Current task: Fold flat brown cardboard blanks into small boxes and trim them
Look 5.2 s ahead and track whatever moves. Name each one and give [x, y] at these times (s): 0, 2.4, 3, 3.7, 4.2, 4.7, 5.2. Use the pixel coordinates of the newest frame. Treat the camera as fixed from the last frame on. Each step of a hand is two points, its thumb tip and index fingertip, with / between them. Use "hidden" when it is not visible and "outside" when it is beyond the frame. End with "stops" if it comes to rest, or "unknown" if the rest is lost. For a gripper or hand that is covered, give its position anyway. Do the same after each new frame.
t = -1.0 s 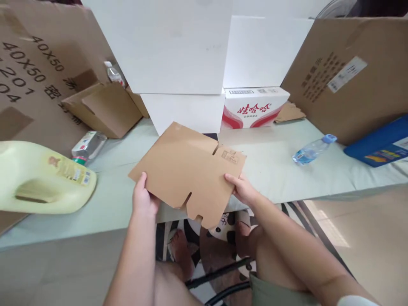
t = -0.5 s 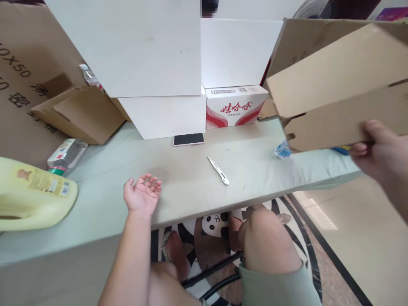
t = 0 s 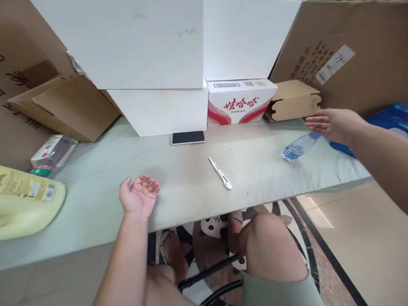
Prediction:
small brown cardboard box: [67, 107] [171, 179] [194, 176] [182, 180] stops
left hand: [131, 179]/[144, 178] [105, 183]/[113, 171] [152, 181]/[146, 163] [129, 198]/[127, 196] [138, 193]/[134, 190] [136, 191]/[131, 193] [122, 196]/[131, 202]

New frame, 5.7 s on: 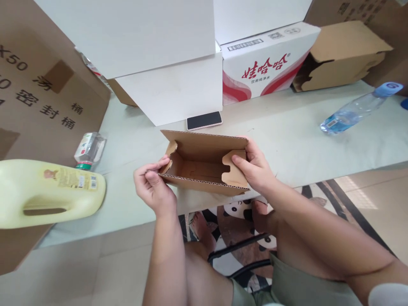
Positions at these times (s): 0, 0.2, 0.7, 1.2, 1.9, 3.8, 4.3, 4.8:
small brown cardboard box: [205, 163] [205, 163] [205, 164] [205, 171] [205, 169] [186, 167] [192, 163] [216, 181]
left hand: [149, 174]/[155, 169] [148, 175]/[158, 171] [148, 173]/[162, 174] [160, 157]/[162, 157] [170, 156]/[168, 153] [141, 163]/[142, 161] unknown
right hand: [232, 156]/[230, 141] [232, 157]/[229, 139] [232, 157]/[233, 146] [243, 156]/[233, 158] [234, 162]/[230, 166] [222, 175]/[219, 147] [224, 170]/[225, 143] unknown

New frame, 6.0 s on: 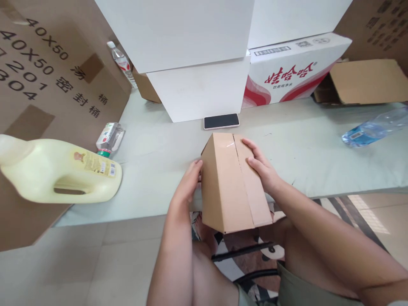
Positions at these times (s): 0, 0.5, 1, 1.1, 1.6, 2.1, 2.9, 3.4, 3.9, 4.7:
white utility knife: hidden hidden hidden hidden hidden hidden [257, 155] [296, 141] [279, 154] [273, 167]
left hand: [202, 160]/[208, 162] [206, 163]/[215, 170] [202, 159]/[211, 164] [204, 161]/[213, 166] [212, 162]/[215, 165] [201, 157]/[205, 151] [207, 170]/[209, 157] [219, 168]/[222, 155] stops
right hand: [245, 157]/[240, 142] [251, 154]/[244, 140] [253, 156]/[247, 137] [255, 156]/[248, 137] [252, 155]/[246, 138] [237, 157]/[231, 144] [254, 155]/[254, 142] [265, 131]/[268, 132] [246, 141]/[237, 147] [245, 154]/[242, 159]

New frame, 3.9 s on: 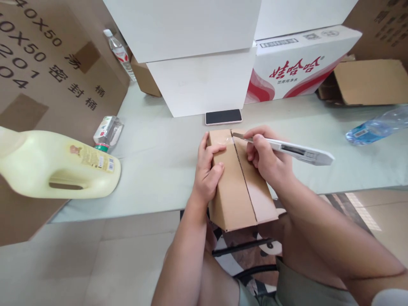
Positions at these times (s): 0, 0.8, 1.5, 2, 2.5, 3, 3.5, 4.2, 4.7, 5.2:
small brown cardboard box: [239, 180] [241, 180] [237, 178] [231, 175] stops
white utility knife: [287, 149] [279, 162] [301, 159] [265, 151] [246, 151] [245, 150] [243, 149] hidden hidden hidden
left hand: [223, 164]/[226, 150] [224, 163]/[226, 150] [216, 163]/[220, 149] [208, 163]/[212, 149] [204, 163]/[207, 149] [205, 163]/[207, 149] [203, 159]/[209, 149] stops
right hand: [252, 135]/[242, 142] [250, 149]/[247, 154] [269, 143]/[261, 145] [254, 150]/[253, 138] [252, 160]/[240, 151] [244, 160]/[239, 154] [241, 161]/[237, 157] [239, 164]/[237, 162] stops

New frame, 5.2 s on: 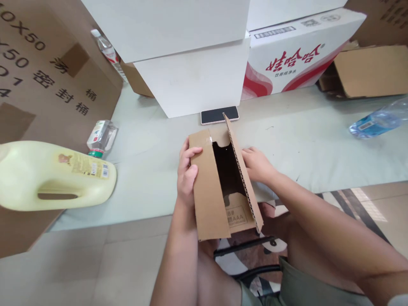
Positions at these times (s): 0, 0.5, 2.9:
small brown cardboard box: [224, 179] [225, 180] [201, 155]
left hand: [196, 165]/[201, 152] [197, 163]/[202, 152] [169, 160]/[172, 161]
right hand: [237, 164]/[233, 162] [236, 163]/[231, 161] [240, 189]/[241, 138]

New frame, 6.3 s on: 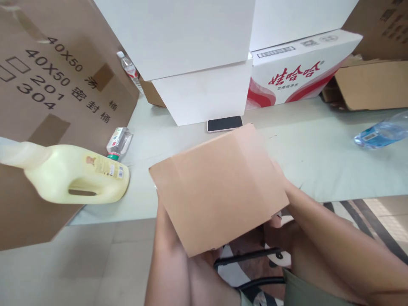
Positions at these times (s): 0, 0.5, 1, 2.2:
small brown cardboard box: hidden hidden [227, 180] [206, 154]

